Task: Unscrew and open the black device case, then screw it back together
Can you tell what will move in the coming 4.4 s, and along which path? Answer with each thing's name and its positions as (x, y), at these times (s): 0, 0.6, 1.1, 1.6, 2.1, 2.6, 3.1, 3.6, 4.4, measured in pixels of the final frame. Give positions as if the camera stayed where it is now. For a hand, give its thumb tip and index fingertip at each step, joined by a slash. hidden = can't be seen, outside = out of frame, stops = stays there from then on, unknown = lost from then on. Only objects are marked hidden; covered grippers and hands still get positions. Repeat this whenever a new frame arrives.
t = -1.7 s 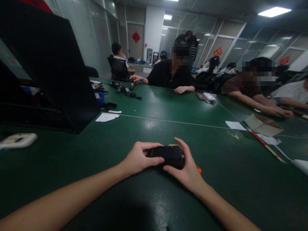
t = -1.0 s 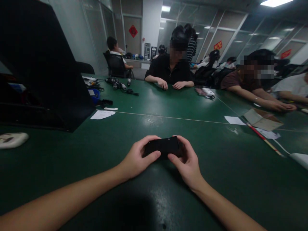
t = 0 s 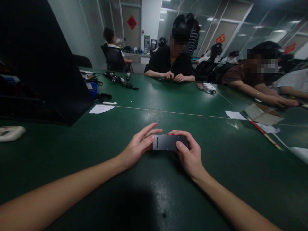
black device case body with green circuit board: (170, 144) (168, 145) (162, 148) (159, 158) (158, 159) (164, 158) (163, 154) stops
flat black case cover: (170, 142) (168, 144) (162, 146) (159, 155) (158, 155) (164, 155) (163, 150) stops
orange and black screwdriver: (196, 158) (196, 158) (196, 158) (196, 158) (179, 147) (186, 134) (190, 129) (189, 132) (172, 126)
left hand: (157, 138)/(161, 127) (155, 135)/(161, 132) (149, 133)/(156, 139) (159, 148)/(156, 148) (161, 153)/(165, 151) (167, 159)/(168, 149) (167, 154)/(167, 144) stops
right hand: (175, 141)/(173, 136) (172, 142)/(170, 136) (165, 146)/(160, 138) (164, 146)/(154, 147) (174, 140)/(173, 143) (181, 133)/(181, 137) (197, 123)/(198, 121) (198, 125)/(206, 118) (166, 113)/(168, 113)

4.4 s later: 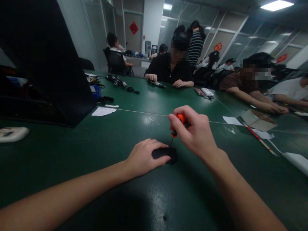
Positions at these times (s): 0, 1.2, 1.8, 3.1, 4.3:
orange and black screwdriver: (175, 132) (192, 139) (194, 142) (189, 142) (174, 147)
right hand: (169, 119)/(171, 119) (186, 138)/(177, 128) (187, 139)/(178, 130) (182, 141)/(175, 131) (178, 141)/(173, 142)

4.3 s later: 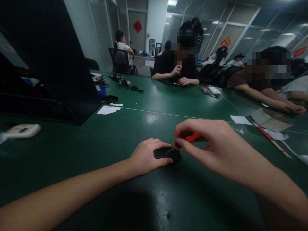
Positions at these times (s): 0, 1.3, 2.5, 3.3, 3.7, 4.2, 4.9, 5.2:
black device case body with green circuit board: (167, 156) (166, 161) (167, 159) (165, 162) stops
flat black case cover: (167, 153) (166, 157) (167, 155) (166, 158) stops
orange and black screwdriver: (179, 145) (179, 150) (180, 150) (209, 161) (203, 159) (198, 150) (191, 150) (186, 152)
left hand: (172, 161)/(171, 148) (159, 159)/(173, 155) (162, 159)/(172, 151) (171, 168)/(174, 155) (171, 168)/(174, 155) (170, 169)/(172, 155) (171, 167)/(172, 154) (170, 167)/(172, 153)
right hand: (183, 139)/(177, 141) (180, 148)/(172, 145) (183, 148)/(181, 151) (215, 162)/(214, 171) (209, 160)/(202, 167) (191, 139)/(201, 149) (187, 139)/(195, 146) (184, 141)/(189, 149)

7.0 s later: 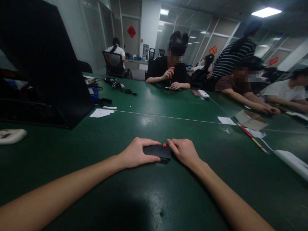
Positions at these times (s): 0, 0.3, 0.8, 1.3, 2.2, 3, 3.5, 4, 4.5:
black device case body with green circuit board: (158, 157) (158, 157) (158, 157) (158, 155) (159, 151) (172, 143) (162, 150) (165, 148) (165, 151)
flat black case cover: (157, 151) (157, 152) (157, 150) (153, 140) (142, 129) (144, 139) (153, 148) (152, 145) (156, 148)
orange and black screwdriver: (166, 145) (172, 146) (172, 145) (173, 141) (175, 143) stops
left hand: (160, 160)/(162, 145) (160, 160)/(162, 145) (160, 159)/(162, 143) (158, 147)/(157, 136) (141, 124)/(149, 126) (142, 139)/(148, 134) (156, 150)/(157, 139) (155, 149)/(154, 138) (159, 154)/(157, 143)
right hand: (167, 140)/(173, 150) (173, 140)/(179, 151) (173, 139)/(180, 149) (173, 141)/(179, 144) (162, 153)/(166, 138) (178, 140)/(170, 132) (164, 150)/(167, 131) (168, 146)/(172, 129) (165, 148)/(169, 131)

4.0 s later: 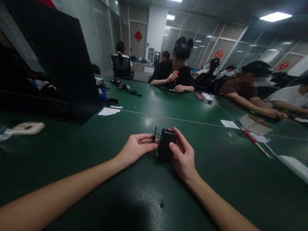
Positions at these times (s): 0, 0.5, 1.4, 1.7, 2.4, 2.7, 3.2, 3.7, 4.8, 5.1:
black device case body with green circuit board: (167, 145) (167, 147) (161, 151) (165, 154) (165, 153) (159, 152) (155, 154) stops
flat black case cover: (155, 142) (159, 145) (159, 149) (165, 152) (164, 152) (159, 150) (155, 152) stops
left hand: (158, 146)/(158, 136) (161, 150)/(160, 141) (166, 156)/(164, 138) (165, 160)/(168, 141) (156, 163)/(166, 142) (160, 152)/(164, 141) (157, 149)/(160, 145) (156, 148)/(158, 147) (161, 162)/(163, 148) (162, 164)/(162, 150)
right hand: (170, 143)/(174, 129) (168, 145)/(172, 130) (163, 146)/(166, 135) (173, 140)/(169, 135) (170, 144)/(167, 141) (165, 149)/(165, 143) (161, 150)/(157, 147) (159, 148)/(156, 146) (164, 153)/(161, 156) (174, 142)/(175, 138)

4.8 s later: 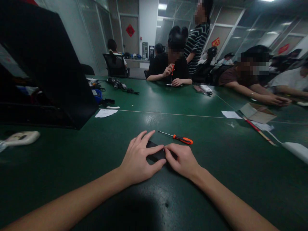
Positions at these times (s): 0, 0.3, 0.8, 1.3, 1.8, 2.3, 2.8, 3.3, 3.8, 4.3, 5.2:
black device case body with green circuit board: (156, 153) (157, 154) (157, 149) (160, 149) (160, 149) (159, 146) (158, 147) (158, 146) (158, 147) (159, 150) (159, 153)
flat black case cover: (156, 150) (157, 151) (158, 146) (160, 147) (160, 147) (159, 145) (159, 145) (159, 144) (159, 146) (159, 148) (160, 151)
orange and black screwdriver: (176, 137) (176, 137) (182, 127) (186, 134) (178, 137) (174, 133) (173, 134) (171, 134) (173, 135) (177, 136) (174, 138)
left hand: (163, 161)/(164, 146) (164, 163)/(163, 147) (158, 157)/(166, 146) (160, 157)/(161, 139) (159, 157)/(163, 140) (164, 156)/(163, 139) (165, 157)/(156, 132) (164, 156)/(156, 131) (164, 156)/(156, 131) (158, 146)/(156, 132) (159, 149)/(158, 135)
right hand: (165, 151)/(162, 154) (175, 139)/(176, 134) (185, 126)/(189, 125) (193, 127)/(205, 112) (183, 136)/(191, 117) (170, 139)/(183, 113) (171, 140)/(178, 114) (172, 141)/(174, 117) (170, 142)/(174, 116) (173, 143)/(180, 109) (172, 143)/(175, 118)

